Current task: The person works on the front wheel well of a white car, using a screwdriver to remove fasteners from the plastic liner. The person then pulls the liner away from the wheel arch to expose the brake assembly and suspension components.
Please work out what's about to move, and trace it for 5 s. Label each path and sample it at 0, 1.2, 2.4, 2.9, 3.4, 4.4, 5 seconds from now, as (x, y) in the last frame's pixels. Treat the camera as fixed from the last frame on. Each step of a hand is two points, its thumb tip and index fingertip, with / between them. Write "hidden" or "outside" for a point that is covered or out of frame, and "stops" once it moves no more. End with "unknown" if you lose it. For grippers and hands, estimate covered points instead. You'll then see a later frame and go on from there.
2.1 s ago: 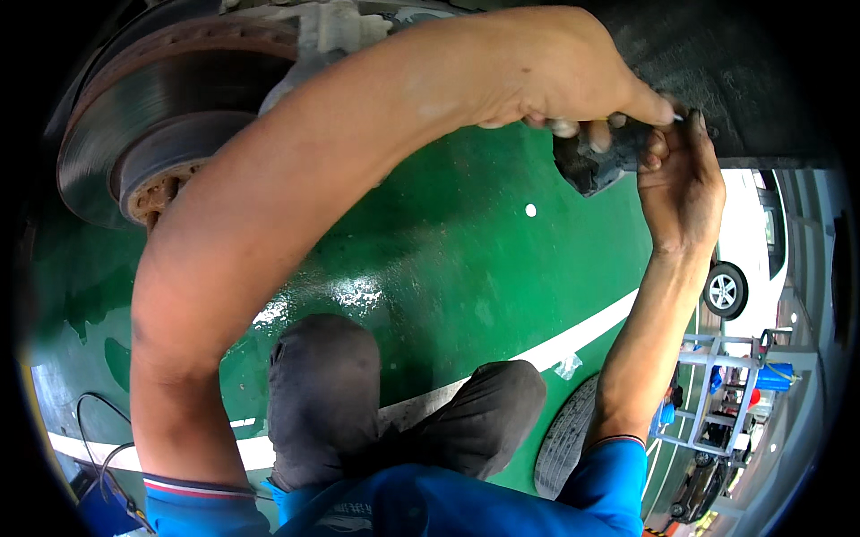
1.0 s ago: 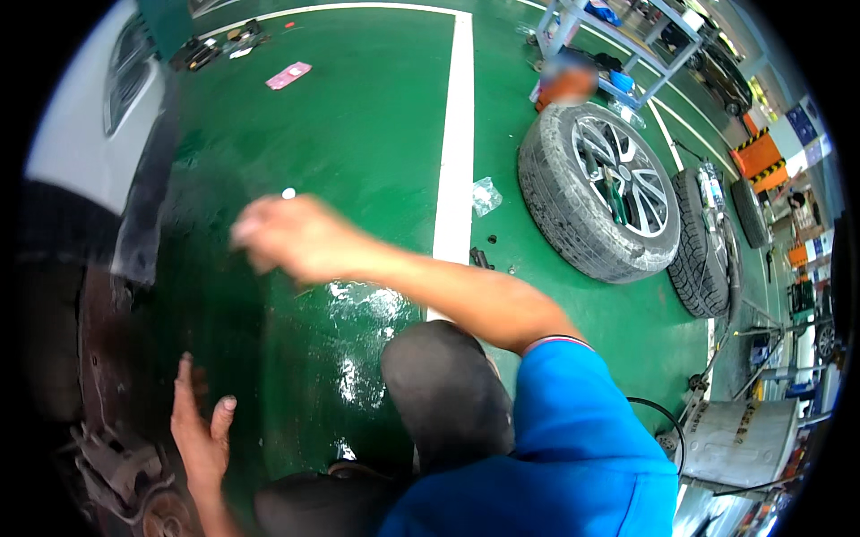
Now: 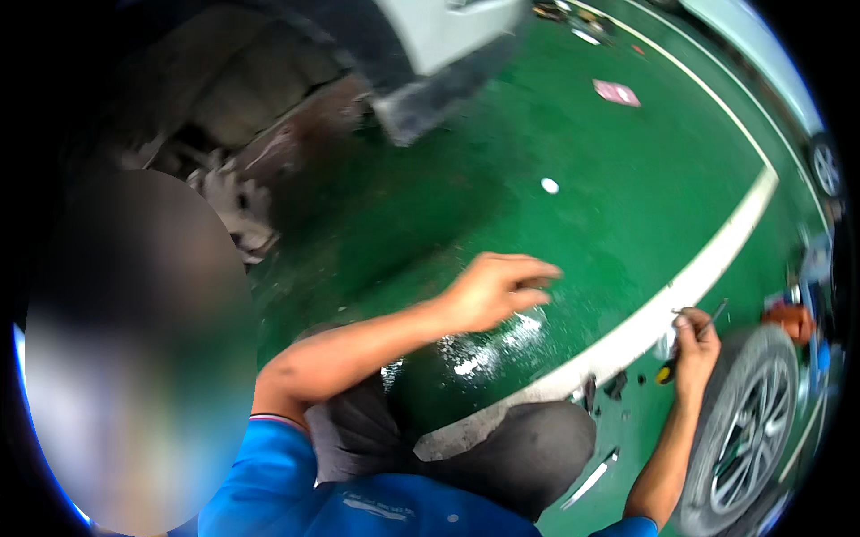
black and yellow screwdriver: (683, 352) (466, 188) (452, 193) (431, 209) (433, 206) (438, 238) (349, 216)
left hand: (540, 301)/(551, 273) (411, 153)/(413, 138) (413, 153)/(414, 140) (401, 147)/(407, 140) (397, 145)/(406, 140) (399, 160)/(399, 137) (327, 234)/(345, 225)
right hand: (685, 322)/(684, 318) (437, 142)/(465, 131) (424, 166)/(431, 152) (405, 184)/(416, 154) (404, 184)/(416, 154) (429, 193)/(426, 199) (363, 171)/(357, 191)

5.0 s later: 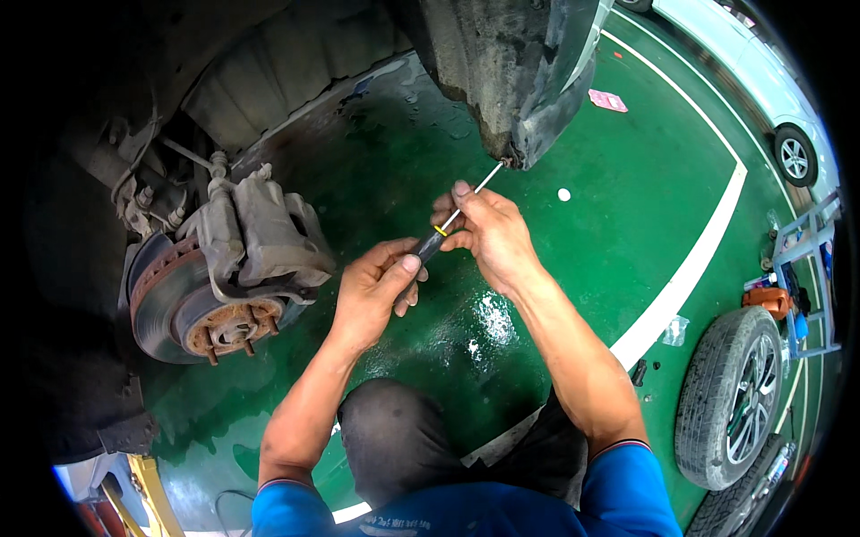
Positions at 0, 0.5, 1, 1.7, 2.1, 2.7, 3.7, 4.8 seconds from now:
black and yellow screwdriver: (437, 235) (436, 232) (431, 228) (421, 217) (422, 219) (426, 219) (425, 212) (423, 221)
left hand: (414, 258)/(421, 244) (410, 252)/(417, 245) (404, 242)/(415, 241) (384, 242)/(386, 239) (351, 242)/(383, 251) (390, 259)/(379, 238) (390, 257)/(371, 218) (399, 247)/(381, 225)
right hand: (462, 184)/(442, 205) (460, 181)/(439, 203) (457, 181)/(437, 204) (462, 170)/(437, 191) (459, 173)/(435, 192) (444, 183)/(425, 195) (418, 201)/(409, 196) (438, 192)/(429, 195)

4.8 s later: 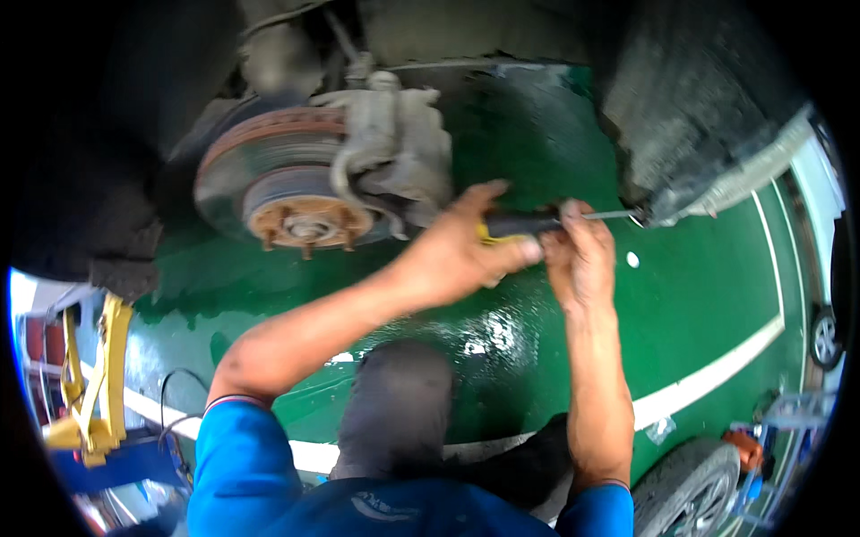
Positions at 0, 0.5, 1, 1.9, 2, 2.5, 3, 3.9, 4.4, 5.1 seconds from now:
black and yellow screwdriver: (548, 223) (548, 223) (557, 220) (561, 209) (559, 216) (553, 216) (547, 217) (559, 219) (556, 213) (551, 225)
left hand: (521, 234)/(513, 206) (523, 236)/(514, 208) (529, 240)/(536, 209) (516, 233)/(523, 185) (533, 229)/(517, 206) (515, 215)/(508, 192) (515, 230)/(506, 209) (516, 251)/(527, 205) (519, 230)/(524, 188) (522, 234)/(515, 219)

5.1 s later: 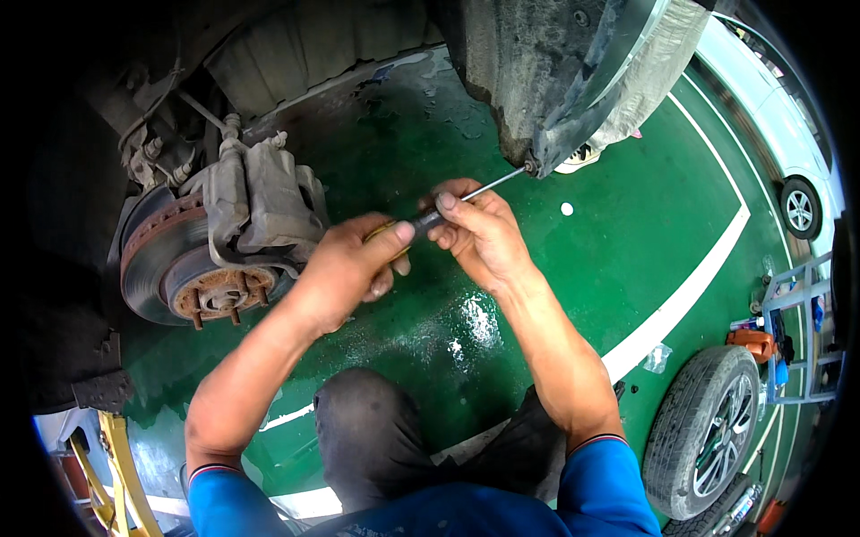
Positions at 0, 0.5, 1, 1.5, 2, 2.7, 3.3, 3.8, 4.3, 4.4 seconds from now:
black and yellow screwdriver: (437, 215) (434, 206) (443, 207) (435, 199) (437, 206) (443, 205) (444, 202) (445, 206) (440, 200) (443, 199)
left hand: (406, 235)/(402, 221) (403, 223)/(403, 234) (408, 238)/(396, 212) (393, 227)/(399, 220) (416, 245)/(405, 209) (421, 238)/(412, 202) (425, 239)/(414, 228) (431, 240)/(419, 230) (420, 238)/(407, 228) (409, 226)/(402, 209)

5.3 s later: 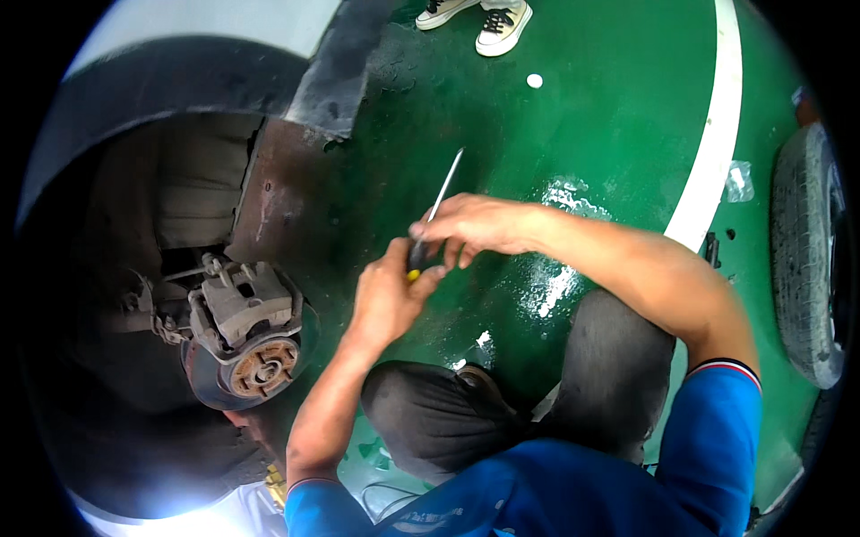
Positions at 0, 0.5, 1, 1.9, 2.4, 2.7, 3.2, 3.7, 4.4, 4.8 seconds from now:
black and yellow screwdriver: (426, 231) (614, 227) (590, 244) (627, 211) (627, 203) (632, 209) stops
small metal fastener clip: (733, 279) (733, 279) (733, 279) (733, 279) (733, 279) (733, 279) (730, 284) (729, 204) (450, 71) (410, 98)
left hand: (440, 273)/(415, 250) (295, 123)/(286, 135) (295, 124)/(265, 125) (281, 131)/(259, 137) (225, 175)/(214, 184) (241, 167)/(223, 173) (269, 131)/(256, 151) (310, 127)/(277, 125) (337, 122)/(355, 113) (315, 112)/(308, 113)
right hand: (416, 234)/(424, 251) (612, 209)/(599, 220) (581, 261)/(584, 237) (636, 240)/(635, 211) (626, 236)/(627, 212) (661, 250)/(665, 232) (727, 288)/(735, 281) (731, 213)/(733, 200) (461, 72)/(458, 70) (409, 106)/(403, 104)

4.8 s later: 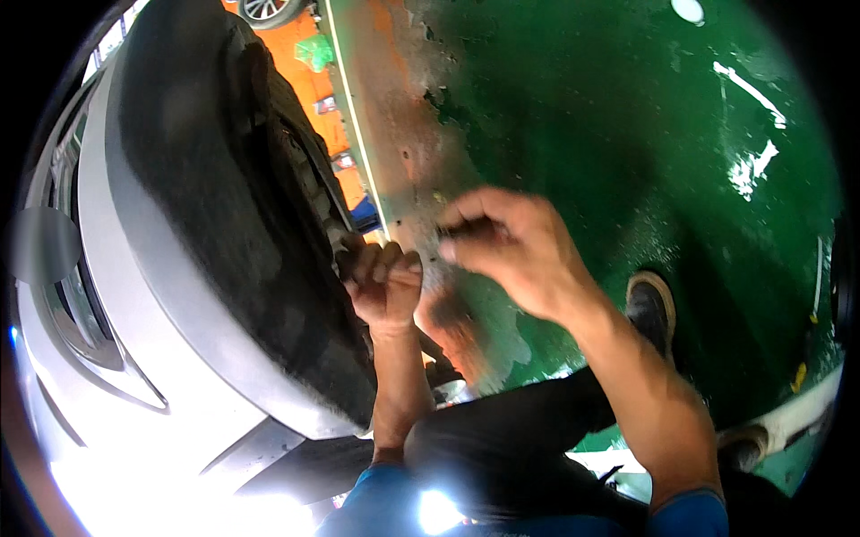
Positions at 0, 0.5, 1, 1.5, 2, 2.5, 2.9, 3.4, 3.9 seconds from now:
small metal fastener clip: (442, 238) (375, 278) (344, 283) (342, 284) (364, 242) hidden hidden hidden (457, 166)
left hand: (347, 282)/(343, 275) (331, 285)/(333, 259) (342, 291)/(340, 266) (347, 291)/(342, 267) (350, 295)/(341, 272) (353, 292)/(342, 255) (349, 294)/(340, 258) (350, 286)/(340, 257) (350, 296)/(341, 264)
right hand: (447, 251)/(444, 225) (393, 287)/(383, 269) (369, 288)/(355, 269) (366, 291)/(349, 270) (380, 256)/(366, 234) (306, 102)/(296, 91) (295, 130)/(269, 104) (324, 131)/(308, 110) (456, 179)/(445, 159)

